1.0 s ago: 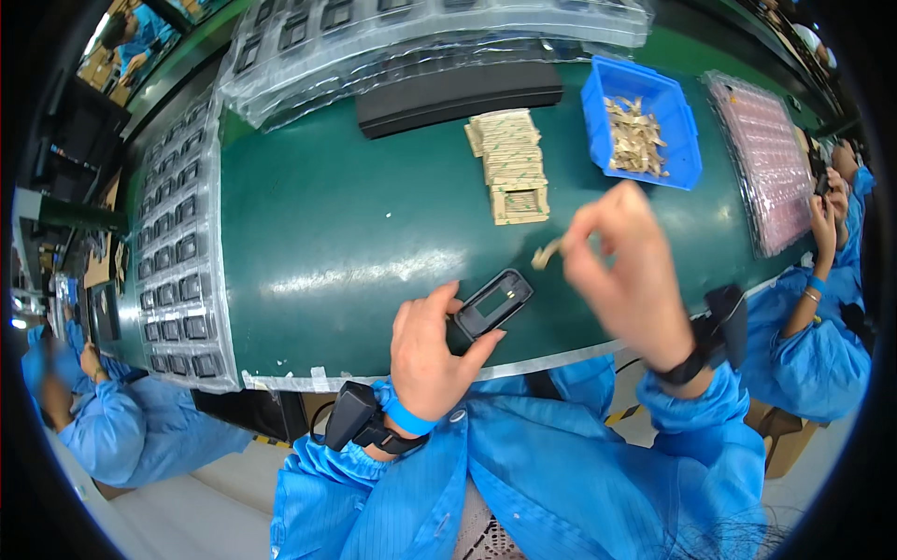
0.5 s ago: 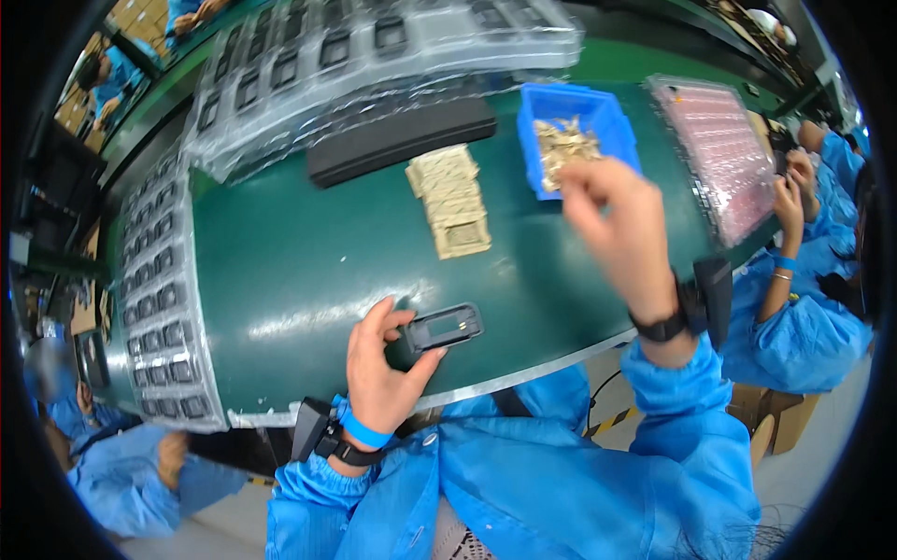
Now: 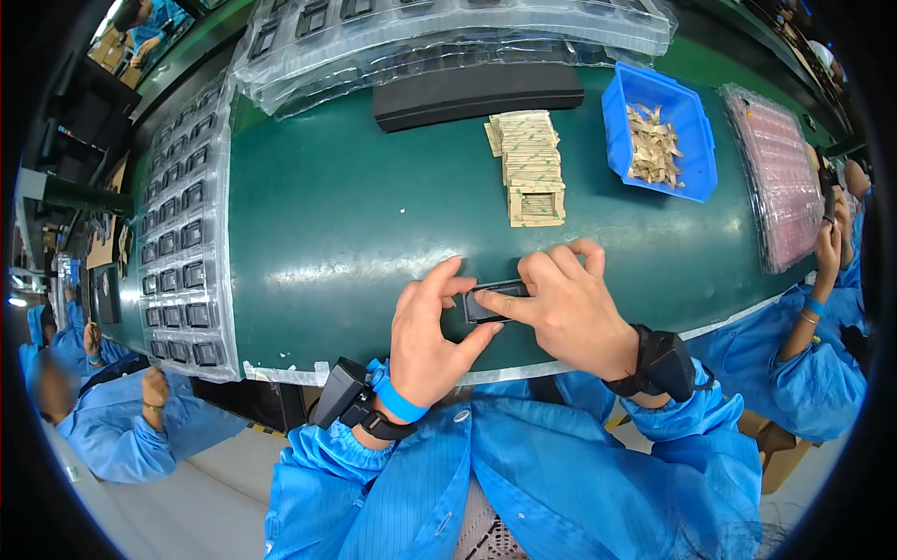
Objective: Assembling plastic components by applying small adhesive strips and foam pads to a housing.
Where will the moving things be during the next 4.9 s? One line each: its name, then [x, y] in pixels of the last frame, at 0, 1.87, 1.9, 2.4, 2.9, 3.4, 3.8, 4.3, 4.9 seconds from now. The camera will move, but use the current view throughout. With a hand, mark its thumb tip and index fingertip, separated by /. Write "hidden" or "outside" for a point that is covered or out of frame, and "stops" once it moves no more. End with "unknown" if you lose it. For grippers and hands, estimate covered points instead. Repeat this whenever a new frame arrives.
black plastic housing: [496, 301] hidden hidden outside stops
black plastic housing: hidden hidden hidden [461, 105] [497, 298] [508, 309] [516, 307] stops
U-shaped adhesive foam strip: hidden hidden hidden hidden hidden [522, 219] [516, 242] [537, 242] [525, 226]
left hand: [489, 326]/[450, 255] [476, 302]/[451, 263] [476, 302]/[453, 263] [455, 291]/[449, 266] [472, 293]/[467, 292] [488, 302]/[479, 283] [491, 256]/[487, 256] [513, 271]/[514, 270] [487, 244]/[499, 254]
right hand: [527, 305]/[488, 298] outside outside [469, 143]/[484, 142] [535, 236]/[538, 221] [535, 241]/[537, 225] [543, 274]/[541, 255] [543, 274]/[552, 260] [666, 157]/[671, 148]

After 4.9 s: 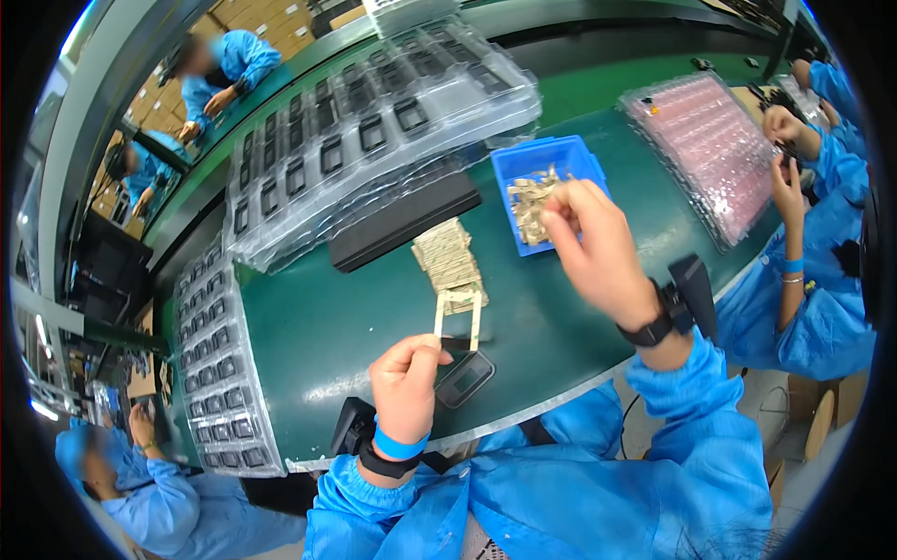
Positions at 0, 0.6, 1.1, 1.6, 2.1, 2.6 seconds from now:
U-shaped adhesive foam strip: [457, 316] [495, 302] [508, 266] [531, 260] [604, 236] [602, 242]
left hand: [429, 338]/[444, 342] [465, 325]/[476, 330] [505, 295]/[504, 290] [527, 286]/[528, 286] [534, 234]/[525, 232] [514, 213]/[522, 203]
right hand: [549, 219]/[552, 208] [520, 287]/[512, 286] [526, 307]/[527, 289] [550, 284]/[552, 277] [627, 229]/[621, 230] [628, 235]/[620, 234]

